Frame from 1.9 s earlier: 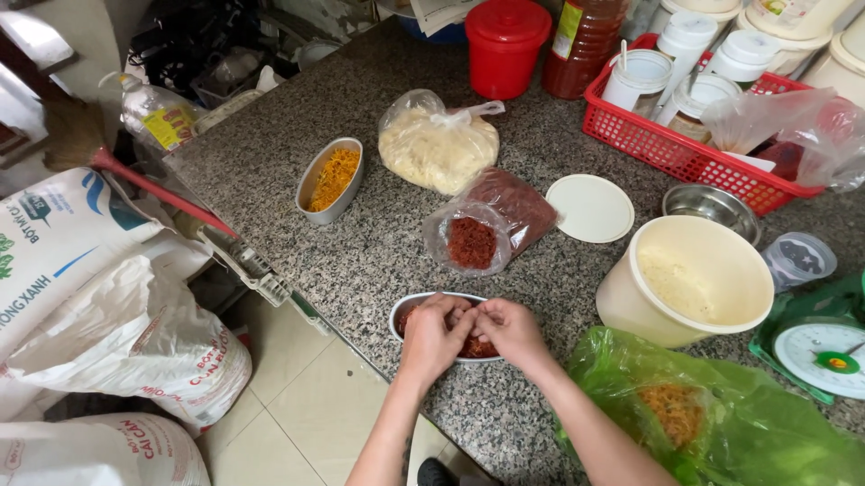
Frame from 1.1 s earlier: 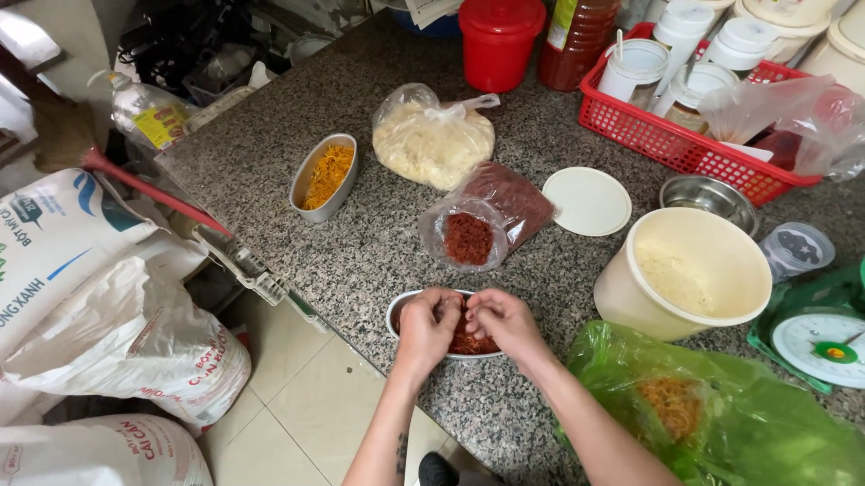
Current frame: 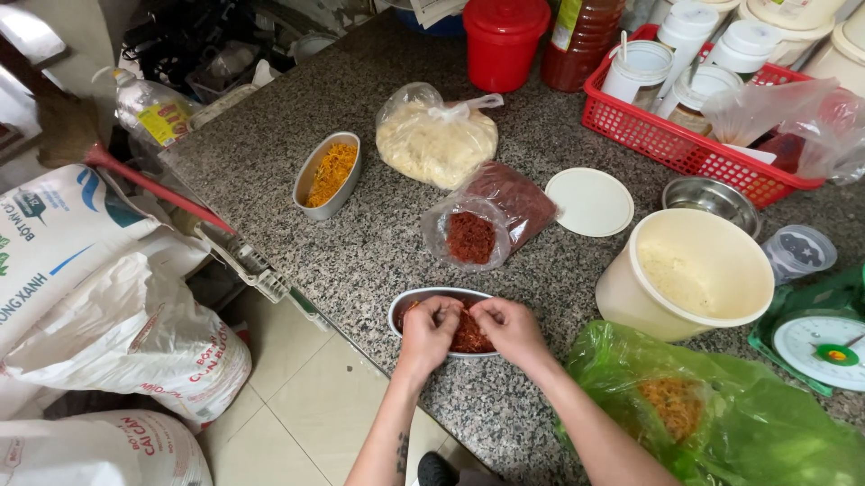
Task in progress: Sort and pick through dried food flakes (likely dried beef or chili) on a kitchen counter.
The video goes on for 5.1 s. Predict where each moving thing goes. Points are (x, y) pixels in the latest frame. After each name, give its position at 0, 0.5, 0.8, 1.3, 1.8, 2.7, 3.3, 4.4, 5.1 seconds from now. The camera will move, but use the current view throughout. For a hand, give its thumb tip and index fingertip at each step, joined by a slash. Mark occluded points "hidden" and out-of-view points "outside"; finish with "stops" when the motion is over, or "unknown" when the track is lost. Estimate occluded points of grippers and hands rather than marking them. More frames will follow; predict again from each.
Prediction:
right hand: (478, 317)/(475, 315) (474, 318)/(471, 314) (481, 313)/(476, 314) (485, 314)/(482, 289) (476, 315)/(482, 296) (475, 312)/(471, 303) (477, 311)/(477, 294) (474, 322)/(474, 320) (474, 325)/(475, 320)

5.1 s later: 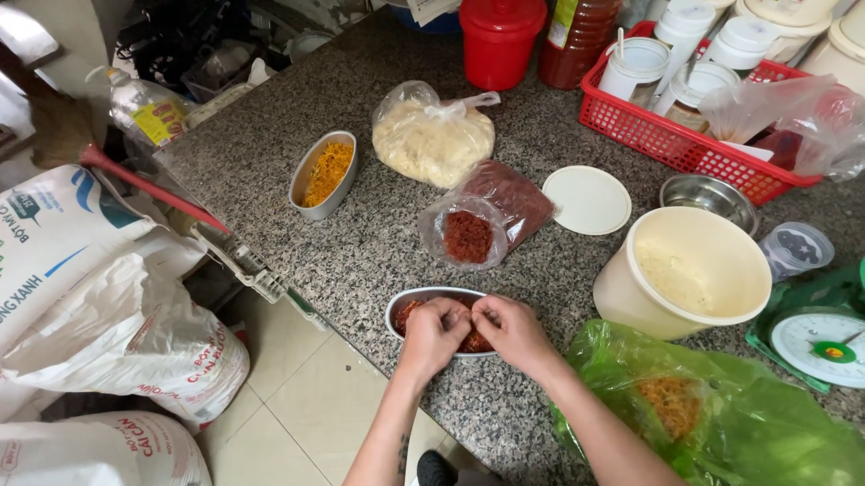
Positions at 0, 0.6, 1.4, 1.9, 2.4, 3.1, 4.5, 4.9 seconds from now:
red shredded dried beef: (470, 333) (466, 325) (463, 324) (454, 323) (451, 317) (461, 330) (455, 334) (450, 330)
left hand: (468, 323)/(468, 320) (455, 319)/(460, 320) (453, 324)/(455, 322) (428, 315)/(436, 309) (434, 304)/(444, 297) (450, 244)/(449, 240) (450, 322)/(456, 319) (434, 323)/(439, 315)
right hand: (473, 321)/(473, 317) (487, 316)/(482, 314) (486, 320)/(484, 322) (479, 319)/(469, 317) (472, 319)/(465, 311) (472, 258)/(466, 247) (472, 327)/(462, 311) (482, 317)/(468, 300)

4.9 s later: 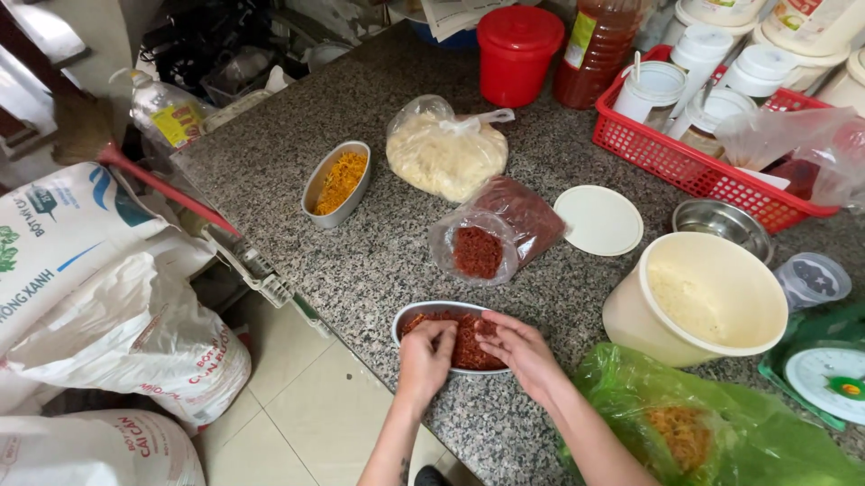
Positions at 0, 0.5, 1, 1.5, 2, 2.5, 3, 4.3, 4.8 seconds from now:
left hand: (450, 334)/(455, 327) (468, 338)/(471, 335) (453, 334)/(457, 337) (469, 334)/(474, 328) (451, 322)/(455, 326) (466, 330)/(472, 338) (472, 335)/(471, 332) (458, 320)/(462, 326) (469, 325)/(472, 328)
right hand: (498, 330)/(484, 313) (479, 337)/(473, 319) (493, 320)/(477, 315) (480, 326)/(471, 321) (492, 323)/(476, 320) (481, 326)/(476, 325) (477, 332)/(473, 330) (490, 326)/(486, 330) (483, 322)/(480, 324)

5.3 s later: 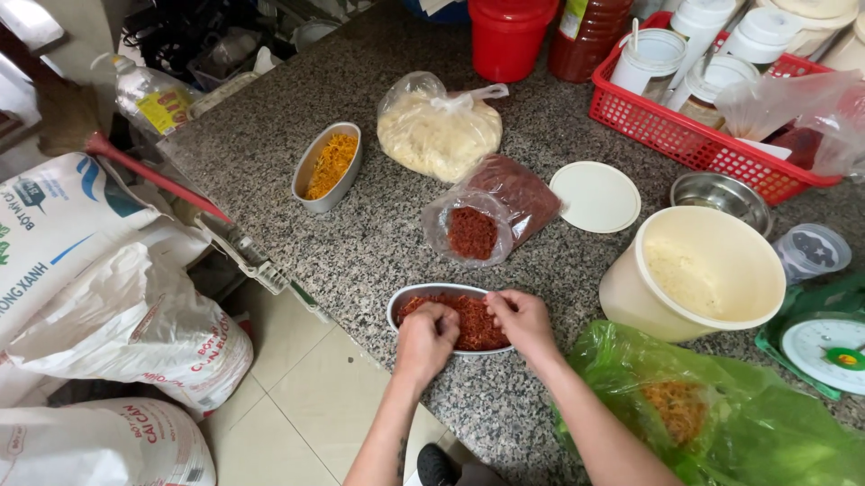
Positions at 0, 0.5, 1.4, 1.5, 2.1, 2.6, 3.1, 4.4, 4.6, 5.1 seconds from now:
left hand: (454, 324)/(457, 323) (455, 306)/(455, 308) (435, 314)/(445, 306) (449, 314)/(459, 304) (459, 312)/(463, 316) (458, 318)/(460, 305) (461, 312)/(463, 314) (459, 318)/(462, 318) stops
right hand: (490, 297)/(489, 302) (473, 313)/(470, 319) (481, 308)/(479, 301) (487, 301)/(475, 297) (481, 303)/(468, 300) (482, 305)/(468, 299) (475, 305)/(467, 308) (471, 311)/(466, 311) (467, 313)/(463, 311) (463, 316)/(460, 313)

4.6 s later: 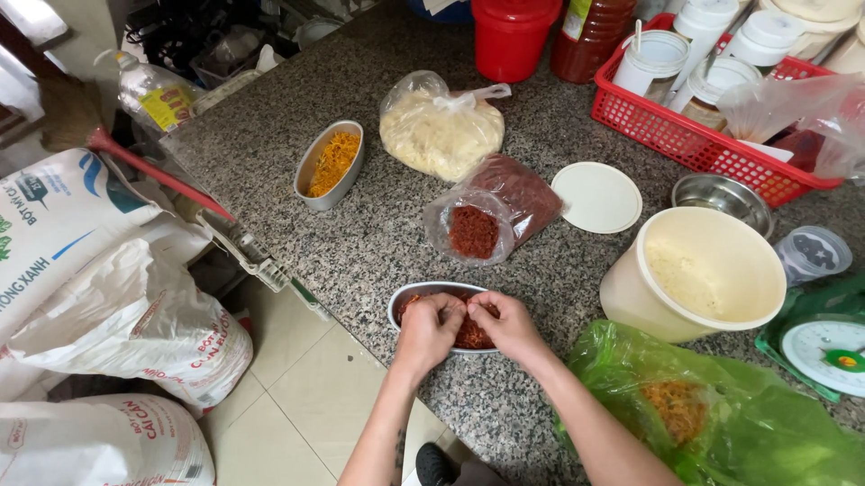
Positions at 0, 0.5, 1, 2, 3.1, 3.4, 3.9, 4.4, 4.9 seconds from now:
left hand: (462, 316)/(466, 314) (456, 312)/(466, 316) (466, 316)/(466, 312) (459, 317)/(459, 319) (453, 333)/(452, 329) (439, 313)/(440, 312) (478, 321)/(478, 319) (452, 317)/(451, 316) (459, 313)/(462, 314)
right hand: (469, 310)/(466, 308) (465, 314)/(463, 311) (470, 314)/(468, 311) (474, 316)/(468, 317) (501, 304)/(491, 300) (506, 307)/(489, 302) (485, 310)/(478, 298) (491, 307)/(479, 296) (479, 311)/(472, 301)

